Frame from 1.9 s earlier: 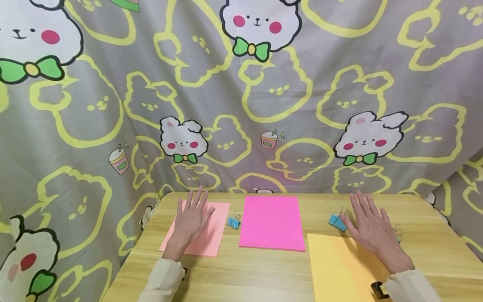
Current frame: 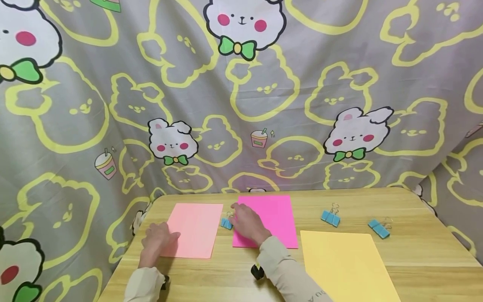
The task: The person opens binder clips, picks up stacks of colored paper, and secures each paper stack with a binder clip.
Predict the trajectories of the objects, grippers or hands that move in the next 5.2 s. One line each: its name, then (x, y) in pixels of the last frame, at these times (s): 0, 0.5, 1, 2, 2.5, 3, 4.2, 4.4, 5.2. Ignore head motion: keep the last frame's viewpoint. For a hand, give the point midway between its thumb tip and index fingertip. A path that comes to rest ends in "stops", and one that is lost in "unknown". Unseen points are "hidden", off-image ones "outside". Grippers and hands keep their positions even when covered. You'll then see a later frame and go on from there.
light pink paper stack: (192, 229) (191, 229) (192, 229) (196, 234) (192, 231) (192, 212) (218, 203) stops
blue binder clip: (226, 223) (224, 224) (223, 222) (266, 222) (302, 219) (331, 217) (336, 212) (335, 212) (333, 203)
left hand: (171, 234) (170, 234) (167, 228) (177, 228) (175, 220) (175, 211) (206, 213) stops
right hand: (231, 215) (227, 219) (223, 222) (266, 216) (303, 218) (335, 218) (339, 212) (339, 212) (338, 201)

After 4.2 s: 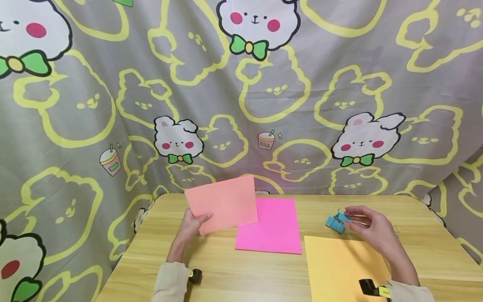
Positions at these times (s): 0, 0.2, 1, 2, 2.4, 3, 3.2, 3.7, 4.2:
light pink paper stack: (223, 204) (223, 204) (225, 201) (237, 206) (243, 210) (254, 213) (256, 214) (260, 216) (264, 217)
blue binder clip: (343, 218) (343, 218) (340, 209) (332, 209) (325, 209) (313, 210) (311, 210) (305, 213) (301, 214)
left hand: (210, 214) (211, 214) (213, 214) (223, 214) (230, 217) (240, 219) (242, 220) (246, 222) (249, 223)
right hand: (347, 218) (346, 219) (346, 207) (342, 209) (336, 208) (324, 210) (322, 210) (317, 213) (313, 214)

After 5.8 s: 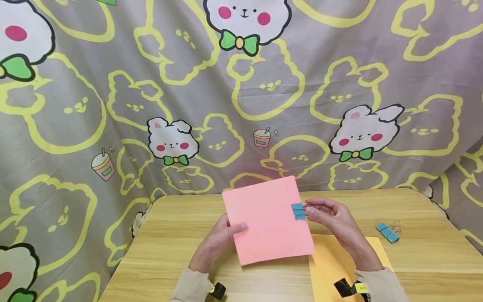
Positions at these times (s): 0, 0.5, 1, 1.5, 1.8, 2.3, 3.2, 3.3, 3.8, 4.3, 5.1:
light pink paper stack: (268, 221) (268, 243) (261, 260) (242, 250) (223, 243) (199, 239) (195, 245) stops
blue binder clip: (299, 211) (293, 223) (277, 236) (255, 221) (233, 209) (206, 207) (200, 216) stops
blue binder clip: (334, 222) (334, 222) (334, 222) (334, 222) (334, 222) (334, 222) (334, 223) (335, 224) (340, 221) (343, 224) (354, 220)
left hand: (249, 222) (238, 231) (249, 234) (229, 220) (208, 214) (181, 217) (177, 228) (176, 229) (174, 228) (174, 230) (196, 217)
right hand: (309, 208) (300, 216) (280, 228) (313, 211) (334, 209) (343, 212) (341, 216) (341, 215) (349, 212) (346, 214) (356, 219)

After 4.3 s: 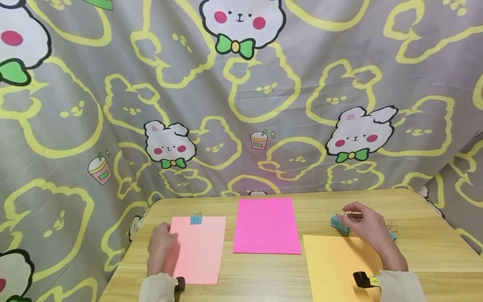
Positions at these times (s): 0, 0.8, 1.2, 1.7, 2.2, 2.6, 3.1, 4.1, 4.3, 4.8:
magenta paper stack: (266, 225) (266, 225) (266, 225) (266, 225) (266, 230) (268, 235) stops
blue binder clip: (340, 224) (349, 220) (354, 223) (355, 223) (356, 223) (354, 224) (351, 224) stops
left hand: (171, 233) (194, 219) (225, 221) (247, 227) (247, 230) (249, 236) (246, 229) stops
right hand: (343, 215) (353, 220) (357, 219) (357, 219) (358, 219) (355, 220) (354, 220) stops

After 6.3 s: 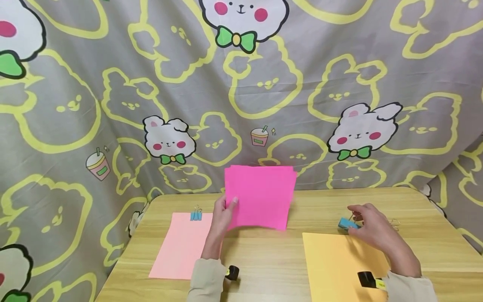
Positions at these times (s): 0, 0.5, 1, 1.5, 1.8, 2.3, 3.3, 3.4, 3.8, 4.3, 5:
magenta paper stack: (260, 197) (259, 207) (260, 202) (259, 201) (260, 206) (260, 203) (263, 202) (265, 205) (256, 195) (257, 202) (259, 205)
blue binder clip: (349, 225) (349, 224) (349, 224) (349, 224) (349, 224) (347, 224) (317, 226) (316, 226) (319, 221) (325, 218) (332, 219)
left hand: (238, 198) (241, 206) (244, 206) (239, 204) (242, 208) (239, 202) (242, 203) (243, 204) (236, 199) (238, 204) (239, 206)
right hand: (352, 220) (352, 219) (353, 219) (353, 219) (352, 219) (352, 219) (313, 221) (314, 221) (321, 219) (328, 217) (335, 216)

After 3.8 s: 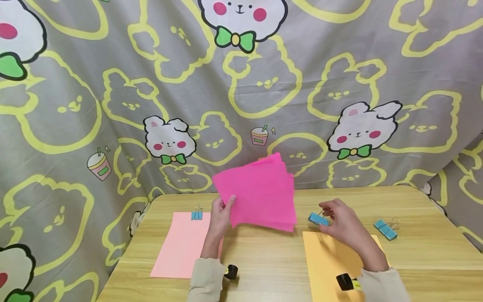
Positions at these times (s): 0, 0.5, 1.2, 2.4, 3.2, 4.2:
magenta paper stack: (256, 194) (257, 201) (259, 204) (260, 192) (262, 201) (265, 201)
blue binder clip: (318, 220) (325, 217) (332, 218) (339, 217) stops
left hand: (236, 198) (238, 203) (239, 205) (246, 197) (244, 205) (250, 207)
right hand: (321, 218) (328, 215) (335, 215) (342, 214) stops

